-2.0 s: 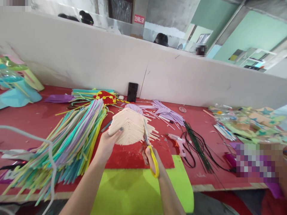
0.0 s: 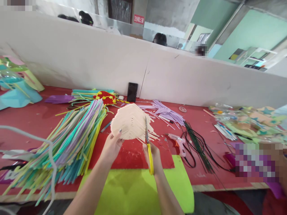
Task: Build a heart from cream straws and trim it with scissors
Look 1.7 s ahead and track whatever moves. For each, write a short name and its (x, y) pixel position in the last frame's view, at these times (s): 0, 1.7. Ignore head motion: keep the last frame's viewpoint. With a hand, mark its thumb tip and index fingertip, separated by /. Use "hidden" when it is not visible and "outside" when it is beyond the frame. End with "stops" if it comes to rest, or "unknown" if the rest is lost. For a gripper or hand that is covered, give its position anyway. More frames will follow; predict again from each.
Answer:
left hand: (120, 130)/(122, 125) (128, 129)/(123, 123)
right hand: (143, 144)/(147, 152) (144, 146)/(137, 146)

